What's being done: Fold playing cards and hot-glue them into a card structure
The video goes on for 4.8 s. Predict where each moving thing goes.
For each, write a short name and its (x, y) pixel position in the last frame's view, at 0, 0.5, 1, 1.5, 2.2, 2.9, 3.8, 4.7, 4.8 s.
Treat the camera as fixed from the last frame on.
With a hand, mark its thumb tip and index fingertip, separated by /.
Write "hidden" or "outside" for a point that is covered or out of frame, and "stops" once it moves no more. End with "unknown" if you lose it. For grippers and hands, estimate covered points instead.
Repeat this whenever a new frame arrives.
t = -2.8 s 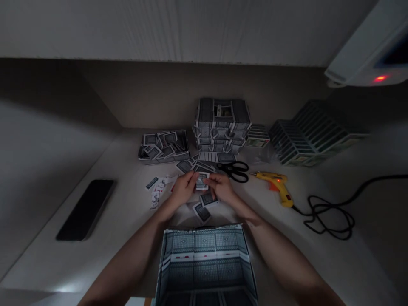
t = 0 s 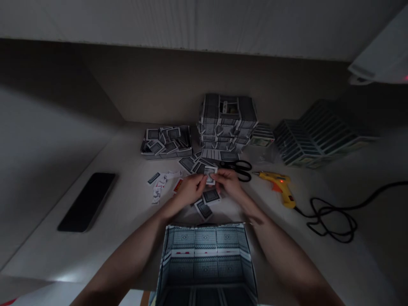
folded patterned playing card: (210, 176) (210, 182) (209, 183) (199, 188) stops
left hand: (207, 178)/(203, 188) (207, 180)/(202, 191) (205, 179)/(200, 188) (201, 176)/(197, 182) (198, 181)/(197, 157) (211, 184)/(201, 160) (213, 190)/(205, 167) (212, 190)/(206, 165) (211, 188)/(204, 164)
right hand: (211, 175)/(213, 183) (211, 173)/(213, 178) (217, 172)/(217, 179) (208, 180)/(207, 168) (210, 175)/(213, 167) (210, 173)/(211, 168) (207, 180)/(204, 169) (212, 172)/(212, 168) (211, 172)/(212, 168)

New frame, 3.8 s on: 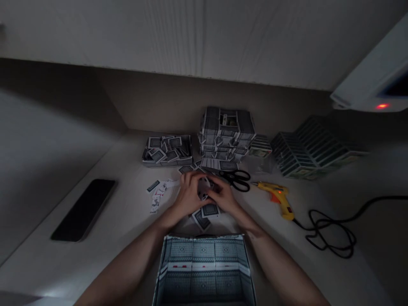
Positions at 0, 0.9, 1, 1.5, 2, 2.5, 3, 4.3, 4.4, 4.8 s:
left hand: (213, 199)/(205, 176) (211, 200)/(206, 175) (210, 197)/(204, 174) (206, 187)/(199, 173) (204, 185)/(201, 174) (207, 191)/(201, 175) (201, 182)/(201, 169) (204, 183)/(204, 180) (204, 184)/(203, 181) (205, 184)/(201, 185)
right hand: (206, 189)/(204, 178) (211, 181)/(212, 177) (211, 182)/(211, 177) (205, 189)/(207, 176) (207, 189)/(209, 178) (206, 188)/(210, 181) (203, 190)/(204, 183) (208, 184)/(207, 180) stops

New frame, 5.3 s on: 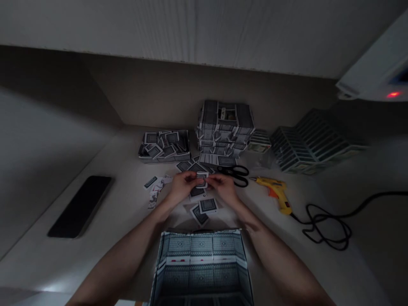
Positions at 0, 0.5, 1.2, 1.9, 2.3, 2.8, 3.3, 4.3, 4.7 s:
left hand: (204, 180)/(199, 179) (204, 180)/(197, 181) (203, 180)/(197, 183) (203, 181)/(196, 183) (202, 177)/(198, 181) (200, 177)/(200, 180) (200, 176)/(198, 184) (201, 177)/(195, 187) (202, 178)/(199, 188)

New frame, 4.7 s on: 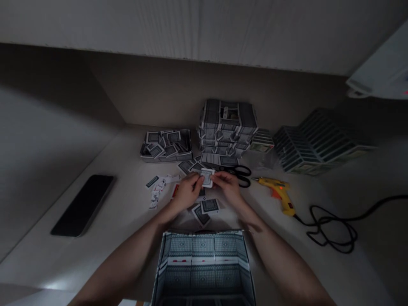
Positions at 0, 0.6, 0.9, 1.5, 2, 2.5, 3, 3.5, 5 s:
spade playing card with patterned back: (207, 178) (209, 175) (208, 175) (200, 197) stops
spade playing card with patterned back: hidden hidden hidden (198, 175) (208, 175) (204, 176) (203, 172) (208, 176) (208, 180)
left hand: (204, 178)/(201, 188) (204, 180)/(202, 189) (204, 179)/(203, 189) (188, 170)/(191, 181) (195, 173)/(196, 170) (210, 191)/(201, 161) (208, 185)/(198, 164) (205, 180)/(204, 176) (207, 180)/(204, 179)
right hand: (211, 177)/(212, 179) (212, 176)/(214, 177) (211, 176)/(213, 179) (209, 179)/(206, 178) (206, 182)/(209, 176) (208, 179)/(211, 191) (214, 178)/(208, 169) (209, 180)/(211, 177) (210, 176)/(212, 180)

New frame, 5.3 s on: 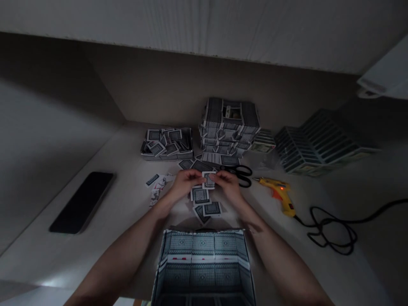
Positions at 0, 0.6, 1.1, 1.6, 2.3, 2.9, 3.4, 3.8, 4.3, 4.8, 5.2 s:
yellow hot glue gun: (282, 189) (282, 189) (282, 189) (282, 189) (282, 189) (282, 189) (282, 189) (282, 189) (278, 190) (257, 183) (236, 175)
spade playing card with patterned back: (208, 180) (209, 183) (208, 180) (207, 176) (206, 174) (208, 179) (210, 186) (210, 180) (205, 175) (204, 172) (207, 176)
left hand: (208, 179)/(204, 180) (208, 182)/(205, 181) (206, 179)/(203, 179) (205, 177)/(201, 177) (202, 175)/(200, 172) (199, 173)/(206, 171) (207, 180)/(208, 178) (205, 178)/(206, 176) (201, 174)/(201, 166) (200, 172)/(200, 176) (202, 175)/(200, 181)
right hand: (211, 177)/(214, 181) (213, 174)/(216, 186) (210, 178)/(212, 193) (208, 179)/(210, 191) (210, 178)/(213, 188) (213, 179)/(220, 192) (219, 176)/(219, 189) (261, 186)/(276, 181) (273, 196)/(290, 197) unknown

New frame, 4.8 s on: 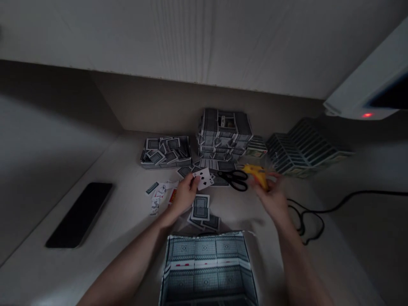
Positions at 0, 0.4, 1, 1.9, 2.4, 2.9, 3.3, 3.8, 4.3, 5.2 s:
yellow hot glue gun: (253, 186) (234, 180) (235, 181) (273, 187) (276, 197) stops
spade playing card with patterned back: (203, 178) (206, 182) (207, 184) (207, 184) (199, 177) (161, 163) (179, 171) (193, 182) (196, 184) (198, 192)
small orange card piece: (173, 196) (173, 196) (173, 196) (173, 196) (173, 196) (174, 197) (191, 189) (204, 183) stops
left hand: (199, 178)/(199, 182) (201, 181)/(200, 187) (202, 182)/(199, 189) (202, 182)/(199, 189) (194, 177)/(196, 177) (159, 166)/(161, 165) (175, 171)/(176, 173) (188, 179)/(185, 186) (191, 182)/(191, 184) (199, 186)/(198, 182)

